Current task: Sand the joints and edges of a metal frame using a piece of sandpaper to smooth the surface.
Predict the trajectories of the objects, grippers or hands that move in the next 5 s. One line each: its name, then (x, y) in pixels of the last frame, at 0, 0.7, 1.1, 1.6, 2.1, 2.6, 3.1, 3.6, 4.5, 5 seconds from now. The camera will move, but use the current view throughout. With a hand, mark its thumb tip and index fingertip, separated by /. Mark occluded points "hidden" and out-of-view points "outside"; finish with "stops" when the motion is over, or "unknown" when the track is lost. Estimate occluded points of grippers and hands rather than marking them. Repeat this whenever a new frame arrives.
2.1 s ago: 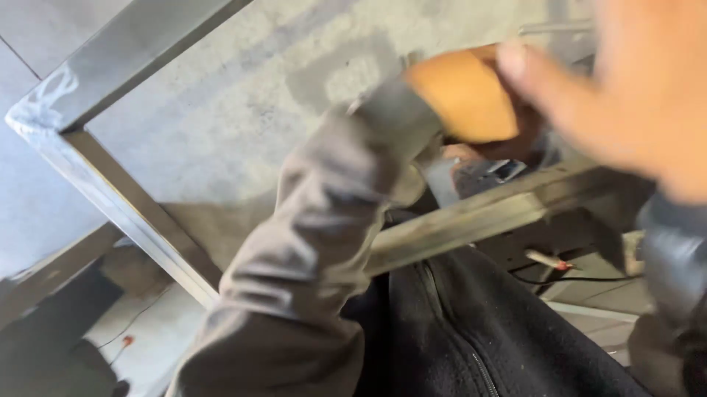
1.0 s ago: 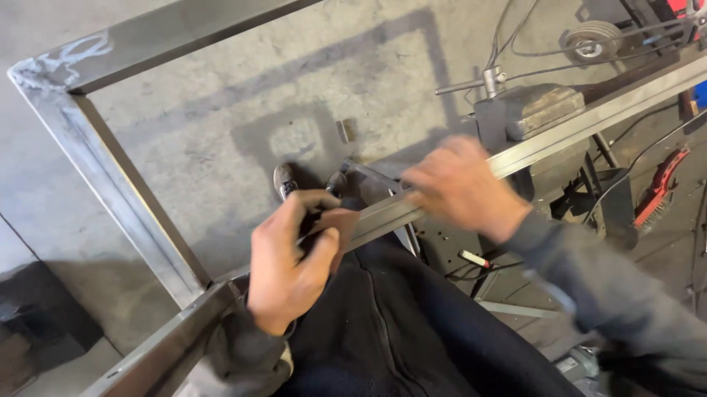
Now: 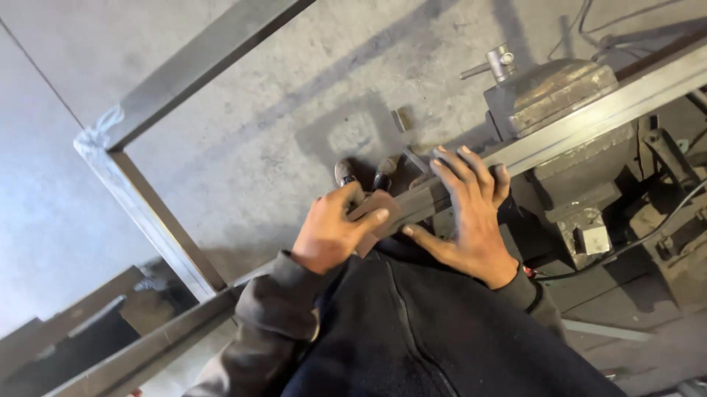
reddish-brown piece of sandpaper: (378, 217) (374, 213) (375, 217) (387, 217) (401, 208) (391, 211) (365, 227) (387, 216) (238, 277) (338, 276)
left hand: (386, 213)/(365, 209) (379, 219)/(370, 193) (383, 215)/(368, 210) (392, 214)/(371, 211) (404, 205)/(387, 198) (394, 203)/(382, 189) (368, 221)/(351, 221) (386, 211)/(370, 213) (225, 278)/(214, 272) (293, 312)/(282, 296)
right hand: (398, 225)/(429, 162) (465, 221)/(462, 220) (392, 239)/(409, 196) (406, 244)/(414, 194) (406, 241)/(417, 193) (406, 241)/(419, 193) (398, 242)/(414, 192) (405, 245)/(409, 206) (257, 335)/(248, 274) (365, 275)/(361, 256)

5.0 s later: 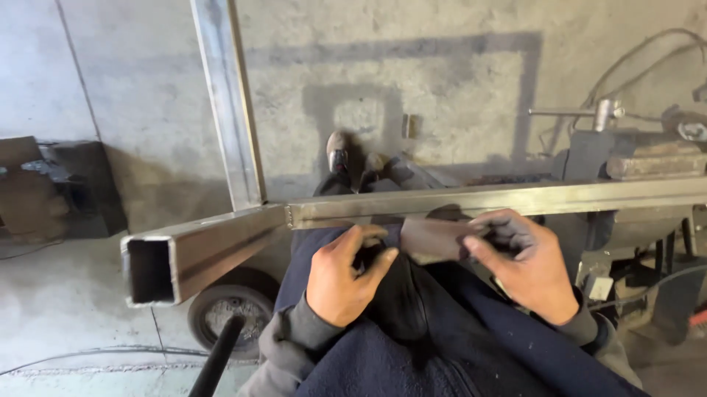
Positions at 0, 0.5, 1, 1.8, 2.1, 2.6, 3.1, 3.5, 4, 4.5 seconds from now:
reddish-brown piece of sandpaper: (433, 239) (371, 244) (397, 238) (423, 242) (366, 244) (316, 246) (393, 243) (391, 235) (429, 175) hidden
left hand: (391, 256)/(380, 236) (370, 251)/(356, 235) (385, 242)/(390, 268) (316, 277)/(325, 277) (186, 281)/(203, 278) (326, 269)/(321, 247) (383, 229)/(396, 253) (394, 245)/(390, 271) (144, 218)/(134, 207) (252, 256)/(215, 225)
right hand: (470, 248)/(472, 228) (389, 237)/(390, 222) (411, 256)/(406, 249) (375, 177)/(389, 172) (318, 170)/(322, 160) (269, 172)/(270, 162) (335, 159)/(338, 150) (358, 154)/(378, 166) (412, 157)/(418, 156) (330, 171)/(328, 161)

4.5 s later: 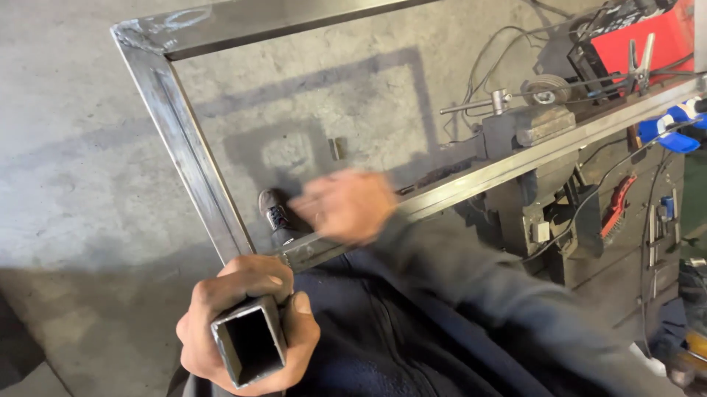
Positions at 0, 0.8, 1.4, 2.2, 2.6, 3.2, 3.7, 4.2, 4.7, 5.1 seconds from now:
reddish-brown piece of sandpaper: hidden hidden hidden hidden hidden hidden (290, 264) (352, 224) (416, 183) (468, 150)
left hand: (300, 302)/(264, 285) (295, 305)/(256, 285) (291, 307)/(255, 282) (284, 299)/(247, 277) (289, 298)/(253, 271) (291, 297)/(256, 273) (292, 295)/(258, 273) (227, 306)/(212, 288) (167, 287)/(169, 322) (274, 287)/(249, 267)
right hand: (309, 205)/(301, 197) (387, 150)/(405, 177) (276, 227)/(288, 221) (331, 189)/(339, 181) (405, 157)/(408, 159) (301, 183)/(312, 187) (256, 216)/(272, 218) (383, 159)/(386, 163) (356, 185)/(369, 195) (489, 78)/(480, 88)

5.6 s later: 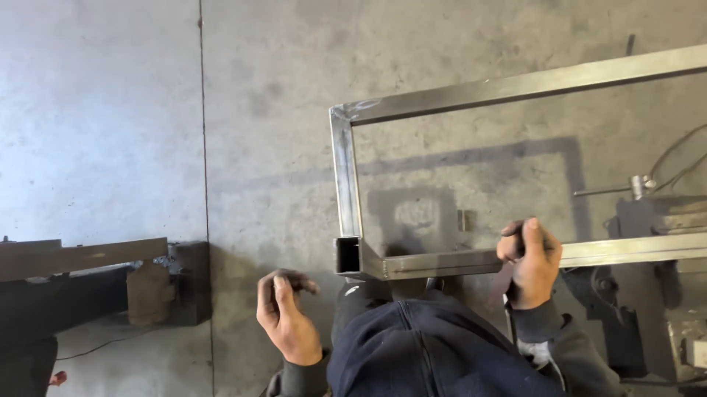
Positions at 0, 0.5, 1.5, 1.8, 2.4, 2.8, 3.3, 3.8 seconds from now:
reddish-brown piece of sandpaper: (514, 240) (324, 352) (329, 128) (334, 126) (328, 123) (326, 105) (319, 134) (317, 136)
left hand: (280, 282)/(293, 278) (255, 237)/(265, 233) (329, 132)/(329, 118) (324, 141)/(343, 128) (331, 136)/(341, 131) (331, 109)/(335, 104) (308, 138)/(321, 128) (315, 140)/(321, 130)
right hand: (535, 222)/(509, 236) (307, 356)/(298, 366) (336, 131)/(353, 133) (331, 131)/(355, 132) (316, 172)/(356, 152) (327, 145)/(351, 134) (323, 144)/(330, 139) (315, 146)/(334, 134)

